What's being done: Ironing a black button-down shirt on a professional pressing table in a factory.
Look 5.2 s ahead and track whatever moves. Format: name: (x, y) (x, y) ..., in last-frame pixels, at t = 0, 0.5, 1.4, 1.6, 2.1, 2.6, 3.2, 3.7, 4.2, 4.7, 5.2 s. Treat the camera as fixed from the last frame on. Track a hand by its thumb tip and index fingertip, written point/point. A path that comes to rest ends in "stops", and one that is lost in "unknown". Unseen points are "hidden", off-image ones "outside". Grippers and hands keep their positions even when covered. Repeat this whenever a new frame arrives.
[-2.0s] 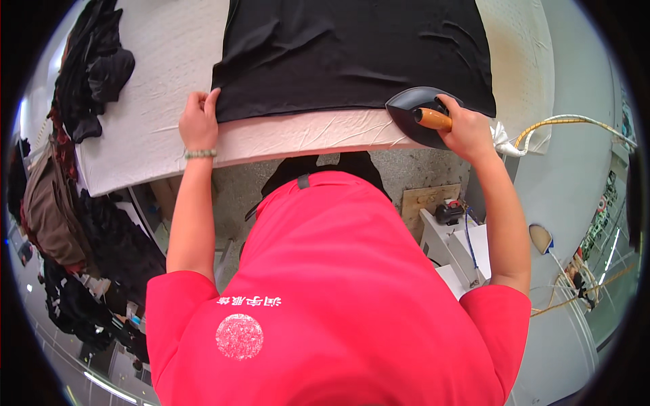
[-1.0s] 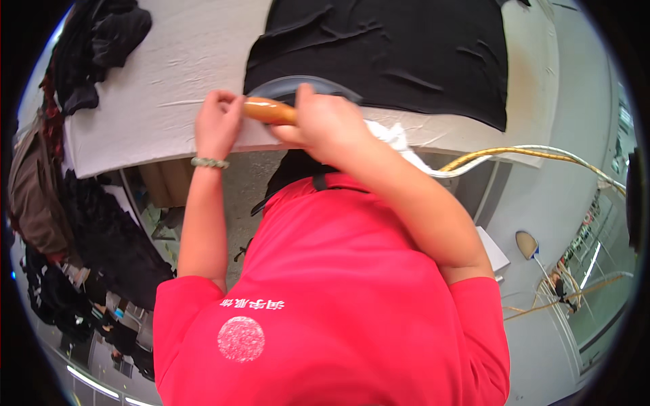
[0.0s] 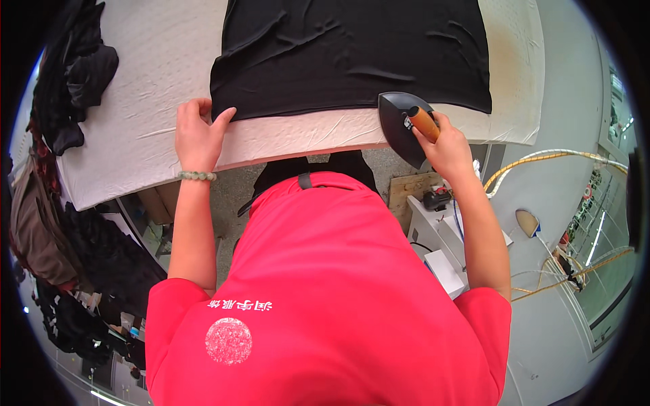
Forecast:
steam iron with wooden handle: (408, 126) (315, 123) (424, 130) (428, 111) (328, 46) (297, 69) (471, 65) (505, 90) (504, 91) (510, 95) (395, 15)
black shirt: (353, 51) (355, 59) (353, 54) (357, 43) (359, 6) (362, 10) (349, 6) (349, 6) (369, 3) (367, 8) outside
left hand: (227, 108)/(207, 107) (222, 113)/(206, 121) (219, 83)/(213, 97) (232, 81)/(223, 93) (226, 92)/(221, 93) (226, 120)/(225, 118) (208, 142)/(204, 135) (360, 99)/(356, 99) (356, 107)/(350, 106) (306, 1)/outside outside
right hand: (419, 130)/(433, 118) (323, 156)/(332, 131) (433, 141)/(448, 123) (437, 108)/(451, 95) (341, 41)/(357, 24) (299, 70)/(320, 57) (479, 56)/(486, 67) (513, 82)/(515, 87) (509, 86)/(512, 94) (516, 92)/(519, 101) (417, 29)/(412, 10)

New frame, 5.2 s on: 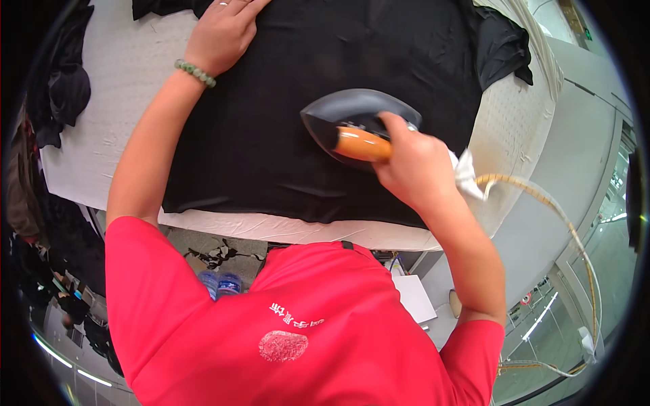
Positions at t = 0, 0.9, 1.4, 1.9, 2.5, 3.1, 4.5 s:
steam iron with wooden handle: (359, 126) (207, 155) (472, 135) (477, 185) (461, 85) (421, 171) (472, 186)
black shirt: (330, 76) (339, 81) (339, 81) (339, 81) (350, 83) (373, 83) (378, 123)
left hand: (268, 14)/outside (139, 188)/(142, 186) (213, 147)/(214, 140) (397, 77)/(408, 53) (394, 6)/(372, 3) (387, 8)/outside (470, 69)/(476, 76)
right hand: (374, 152)/(383, 124) (197, 185)/(198, 163) (482, 137)/(483, 148) (484, 186)/(485, 194) (470, 102)/(483, 97) (437, 196)/(446, 172) (423, 223)/(420, 225)

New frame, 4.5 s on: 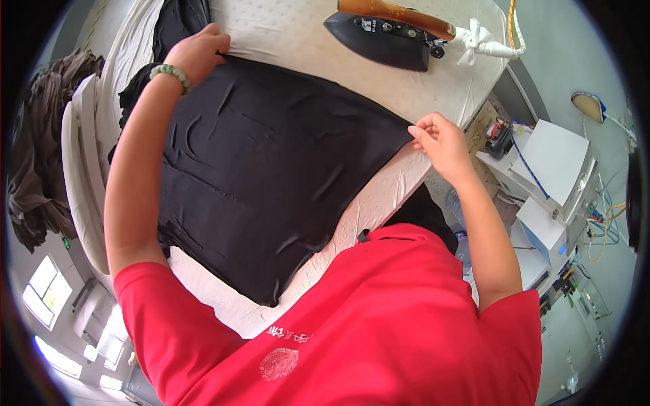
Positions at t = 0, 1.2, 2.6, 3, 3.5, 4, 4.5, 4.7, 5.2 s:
black shirt: (259, 162) (249, 156) (256, 166) (252, 162) (253, 161) (259, 162) (255, 161) (236, 151) (245, 172)
left hand: (217, 52)/(224, 41) (343, 193)/(345, 188) (222, 53)/(223, 43) (211, 53)/(213, 49) (214, 44)/(212, 42) (228, 38)/(221, 37) (250, 38)/(244, 33) (357, 110)/(331, 82) (393, 133)/(344, 104)
right hand: (410, 128)/(415, 130) (409, 131)/(405, 117) (401, 143)/(407, 134) (407, 136)/(411, 132) (407, 133)/(410, 129) (395, 146)/(399, 154) (402, 138)/(409, 145) (402, 134)/(409, 141) (403, 131)/(409, 129)

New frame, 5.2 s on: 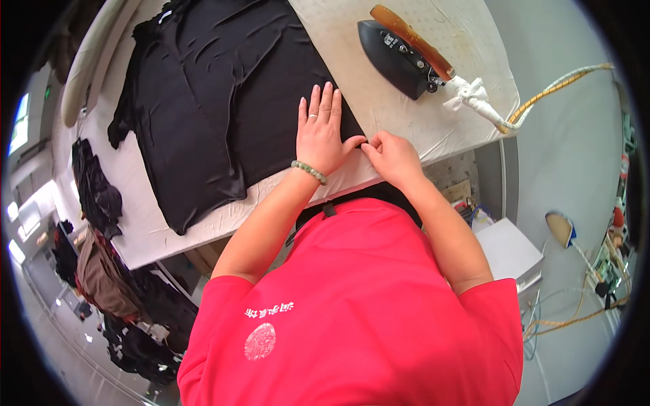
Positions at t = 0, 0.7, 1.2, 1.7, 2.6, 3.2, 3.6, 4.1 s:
steam iron with wooden handle: (401, 55) (387, 116) (367, 114) (345, 78) (337, 21) (362, 56) (323, 74) (375, 30)
black shirt: (225, 101) (230, 107) (230, 107) (241, 89) (223, 102) stops
left hand: (360, 136)/(334, 90) (362, 139)/(332, 85) (287, 10)/(293, 1) outside (260, 120)/(259, 117) (310, 117)/(302, 101) (275, 102)/(275, 88) (318, 79)/(304, 49)
right hand: (369, 139)/(376, 141) (389, 113)/(396, 90) (360, 119)/(390, 100) (334, 78)/(370, 71) (334, 4)/(360, 20) (362, 45)/(381, 49) (319, 81)/(346, 63) (376, 15)/(398, 28)

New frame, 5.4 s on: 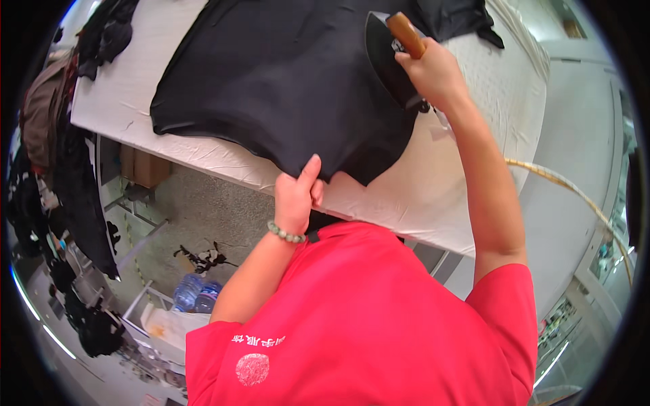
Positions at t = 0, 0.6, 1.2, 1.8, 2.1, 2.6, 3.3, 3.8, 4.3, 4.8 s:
steam iron with wooden handle: (395, 57) (461, 129) (473, 142) stops
black shirt: (295, 71) (304, 55) (308, 56) (283, 54) (285, 57) (279, 57) (279, 49) (315, 28) outside (373, 18)
left hand: (314, 155)/(316, 180) (309, 169)/(311, 186) (170, 121)/(161, 119) (160, 117)/(161, 119) (159, 119)/(161, 121) (288, 128)/(290, 129) (259, 96)/(259, 99) (286, 14)/(287, 9) (475, 51)/(471, 46) (444, 70)/(452, 58)
right hand: (398, 56)/(409, 51) (474, 120)/(483, 119) (363, 172)/(364, 180) (318, 166)/(319, 163) (321, 163)/(324, 164) (298, 157)/(302, 157) (352, 56)/(349, 46) (393, 73)/(394, 68) (410, 104)/(411, 102) (480, 151)/(502, 134)

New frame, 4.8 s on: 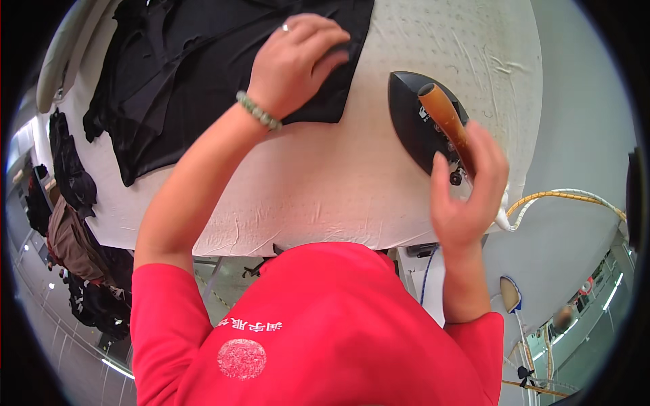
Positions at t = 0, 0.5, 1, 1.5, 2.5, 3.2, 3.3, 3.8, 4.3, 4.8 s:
steam iron with wooden handle: (431, 120) (402, 94) (383, 74) (449, 126) (327, 195) stops
black shirt: (208, 66) (208, 66) (208, 66) (208, 66) (208, 66) (149, 122) (142, 136) (172, 135) (165, 139) (179, 155)
left hand: (345, 46)/(344, 24) (346, 87)/(357, 30) (349, 116)/(358, 35) (286, 29)/outside (139, 190)/(136, 184) (123, 148)/(132, 141) (126, 120)/(135, 121) (111, 102)/(113, 108) (91, 103)/(98, 103) (117, 104)/(115, 106)
right hand: (436, 161)/(459, 133) (434, 99)/(431, 54) (421, 81)/(416, 57) (468, 142)/(480, 113) (258, 200)/(255, 188) (156, 201)/(163, 191) (160, 230)/(166, 217) (214, 231)/(214, 227) (161, 282)/(169, 271) (205, 236)/(209, 239)

